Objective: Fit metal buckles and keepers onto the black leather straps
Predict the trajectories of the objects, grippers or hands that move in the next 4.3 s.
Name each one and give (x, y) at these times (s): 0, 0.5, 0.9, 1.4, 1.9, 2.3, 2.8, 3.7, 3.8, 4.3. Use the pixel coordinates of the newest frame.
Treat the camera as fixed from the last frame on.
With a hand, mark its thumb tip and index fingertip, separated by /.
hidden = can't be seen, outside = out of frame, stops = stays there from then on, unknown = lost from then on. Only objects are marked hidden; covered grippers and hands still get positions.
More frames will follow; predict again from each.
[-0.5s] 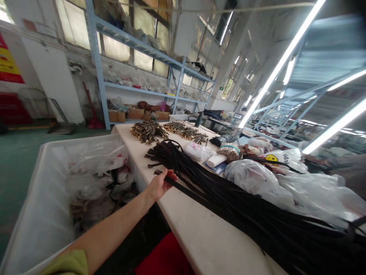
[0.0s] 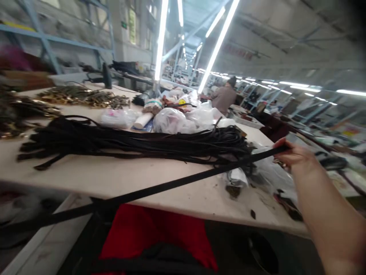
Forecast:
black leather strap with buckle: (154, 189) (195, 242) (212, 225) (213, 226) (156, 209) (145, 214) (142, 204) (145, 192) (146, 196) (143, 198)
small metal keeper loop: hidden hidden hidden hidden (211, 184) (208, 197) hidden hidden hidden hidden
right hand: (287, 142)/(288, 141) (229, 187)/(222, 195) (218, 193)/(217, 192) (236, 187)/(237, 188) (216, 185)/(213, 179) (208, 194)/(204, 190) (206, 192)/(200, 194) (202, 188)/(198, 189) (204, 194)/(201, 196) (208, 203)/(203, 203)

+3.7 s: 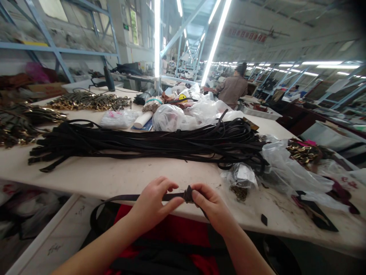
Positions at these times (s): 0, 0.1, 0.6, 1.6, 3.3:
black leather strap with buckle: (123, 198) (120, 203) (124, 204) (122, 206) outside
left hand: (184, 200)/(181, 197) (185, 200)/(180, 207) (189, 210)/(182, 211) (186, 214)/(181, 218) (66, 263)/outside
right hand: (189, 194)/(185, 194) (189, 201)/(187, 203) (198, 210)/(193, 209) (192, 212)/(186, 205) outside

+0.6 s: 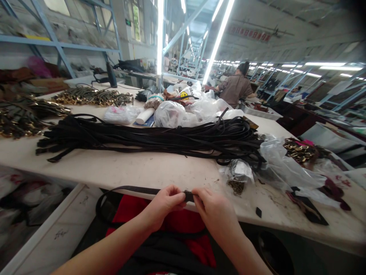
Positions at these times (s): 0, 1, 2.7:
black leather strap with buckle: (129, 189) (126, 193) (159, 264)
left hand: (188, 195)/(181, 197) (185, 200)/(181, 204) (75, 242)/(75, 254)
right hand: (196, 196)/(192, 196) (190, 199)/(185, 194) (249, 274)/(246, 264)

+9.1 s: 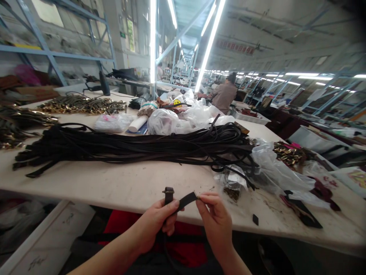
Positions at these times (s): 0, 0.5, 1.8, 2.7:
black leather strap with buckle: (166, 244) (159, 239) (115, 209) (121, 197)
small metal keeper loop: (196, 195) (186, 200) (217, 245) hidden
left hand: (179, 200)/(179, 210) (179, 200)/(176, 211) (176, 198)/(179, 196) (181, 198)/(174, 201)
right hand: (200, 202)/(201, 201) (190, 203)/(190, 205) (187, 187)/(180, 189) (184, 194)/(181, 194)

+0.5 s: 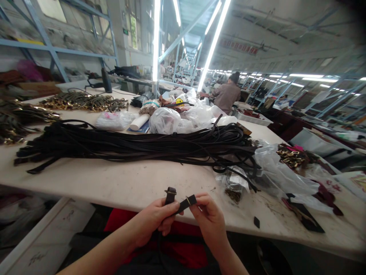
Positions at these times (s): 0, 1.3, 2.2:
black leather strap with buckle: (160, 241) (116, 209) (121, 197)
small metal keeper loop: (188, 201) (220, 250) hidden
left hand: (181, 202)/(178, 213) (178, 199)/(181, 197) (183, 200)/(176, 202)
right hand: (192, 204)/(192, 207) (191, 189)/(183, 190) (186, 195)/(183, 195)

